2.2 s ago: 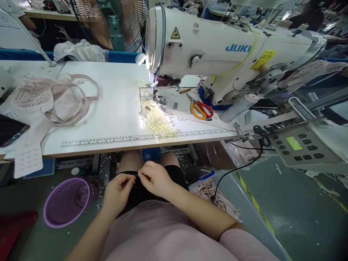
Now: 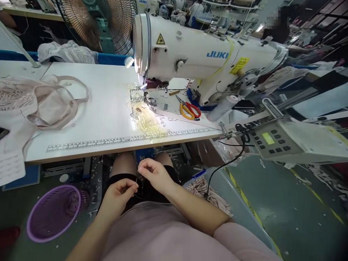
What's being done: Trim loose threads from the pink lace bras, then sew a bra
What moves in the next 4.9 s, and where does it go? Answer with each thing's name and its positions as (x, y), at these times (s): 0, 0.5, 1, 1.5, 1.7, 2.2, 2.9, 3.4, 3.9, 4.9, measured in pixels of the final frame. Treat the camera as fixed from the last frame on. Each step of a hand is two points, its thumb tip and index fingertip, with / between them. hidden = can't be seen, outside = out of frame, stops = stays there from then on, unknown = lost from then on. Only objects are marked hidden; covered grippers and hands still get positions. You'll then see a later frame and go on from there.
pink lace bra: (33, 110) (33, 110) (33, 110) (33, 110) (33, 110) (33, 110) (33, 110) (33, 110) (26, 106) (101, 140)
needle with thin pale thread: (137, 178) (140, 172) (169, 166) (169, 168) (156, 169) hidden hidden hidden hidden hidden
left hand: (136, 185)/(137, 189) (137, 186)/(138, 189) (127, 189)/(129, 193) (114, 197)/(117, 201) (105, 201)/(107, 205) (106, 182)/(107, 189) (115, 182)/(117, 179) (39, 165)/(47, 160) (35, 119)/(34, 123) (132, 141)/(131, 143)
right hand: (138, 171)/(140, 173) (142, 161)/(144, 164) (230, 138)/(231, 142) unknown

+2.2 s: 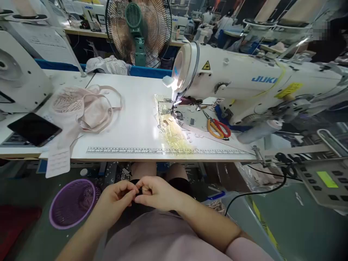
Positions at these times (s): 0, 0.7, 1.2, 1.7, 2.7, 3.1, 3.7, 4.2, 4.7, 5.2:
pink lace bra: (79, 116) (79, 116) (79, 116) (79, 109) (135, 147) (135, 143) (136, 141) (134, 141) (135, 135) (134, 129)
left hand: (138, 191)/(138, 198) (144, 192)/(145, 188) (87, 164)/(92, 160) (85, 121)/(85, 125) (165, 154)/(162, 155) (165, 151)/(162, 152) (162, 153)/(161, 150) (152, 163)/(160, 169) (157, 151)/(162, 153) (165, 119)/(165, 123)
right hand: (137, 200)/(138, 191) (146, 195)/(150, 199) (142, 190)/(146, 193) (144, 175)/(148, 177) (180, 157)/(181, 154) (166, 149)/(165, 154) (169, 157)/(173, 138) (167, 155)/(166, 160) (166, 145)/(166, 149) (168, 122)/(167, 123)

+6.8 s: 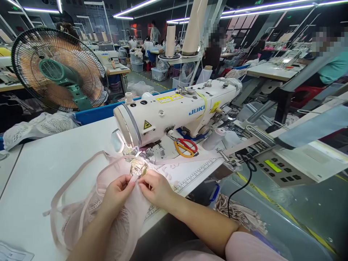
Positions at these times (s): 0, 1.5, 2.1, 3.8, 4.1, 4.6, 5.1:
red and yellow scissors: (184, 146) (184, 146) (184, 146) (184, 146) (182, 145) (166, 187) (157, 181)
right hand: (141, 185)/(139, 187) (141, 183)/(139, 186) (141, 179)/(139, 181) (181, 165)/(178, 165) (189, 150)/(189, 147) (169, 211)/(173, 186) (157, 199)/(162, 178)

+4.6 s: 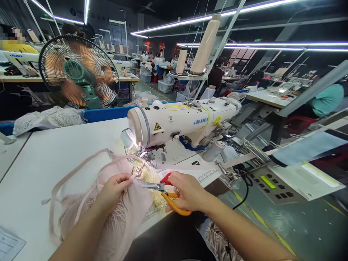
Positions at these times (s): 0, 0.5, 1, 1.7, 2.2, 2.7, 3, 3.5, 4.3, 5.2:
red and yellow scissors: (166, 191) (157, 184) (170, 184) (162, 207) (160, 208) (161, 208) (168, 202) (159, 186) (162, 183) (164, 207)
left hand: (136, 180)/(134, 185) (136, 180)/(132, 186) (137, 179)/(135, 183) (138, 179)/(138, 179) (137, 178)/(138, 180) (137, 179)/(136, 184) (136, 178)/(135, 185) (136, 179)/(134, 185) (137, 179)/(134, 186) (138, 179)/(138, 180)
right hand: (167, 213)/(172, 190) (156, 201)/(162, 181) (162, 195)/(165, 191) (159, 192)/(158, 227) (156, 193)/(152, 226) (158, 198)/(153, 223) (161, 220)/(173, 209) (158, 203)/(165, 183) (157, 198)/(166, 187) (162, 191)/(158, 228)

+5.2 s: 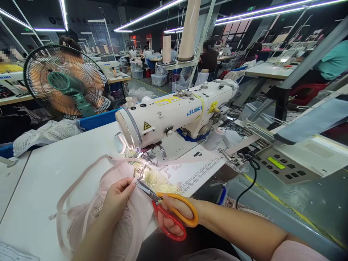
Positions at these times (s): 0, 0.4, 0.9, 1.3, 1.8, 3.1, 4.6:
red and yellow scissors: (166, 207) (166, 206) (166, 193) (164, 186) (162, 188) (160, 186) (189, 147)
left hand: (137, 182)/(139, 182) (137, 182)/(138, 184) (136, 182)/(134, 189) (136, 181)/(136, 183) (135, 181)/(136, 181) (135, 180)/(137, 181) (139, 183)/(137, 184)
right hand: (162, 191)/(164, 228) (164, 193)/(165, 224) (159, 188)/(161, 206) (156, 200)/(170, 189) (160, 206)/(169, 188) (156, 201)/(166, 184) (146, 182)/(144, 182)

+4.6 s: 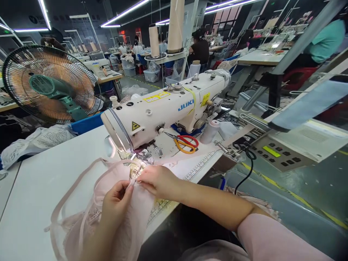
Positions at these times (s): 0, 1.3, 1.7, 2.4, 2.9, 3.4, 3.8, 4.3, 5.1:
left hand: (134, 186)/(133, 187) (134, 186)/(133, 185) (131, 185)/(127, 183) (129, 187)/(124, 182) (129, 185)/(124, 181) (128, 183)/(126, 188) (127, 184)/(128, 186) (128, 184)/(130, 182) (131, 185)/(131, 183)
right hand: (141, 184)/(140, 184) (140, 182)/(129, 173) (138, 176)/(135, 176) outside/(157, 251) outside (136, 184)/(135, 187) (135, 179)/(133, 182) (139, 189)/(133, 190) (140, 191)/(134, 191)

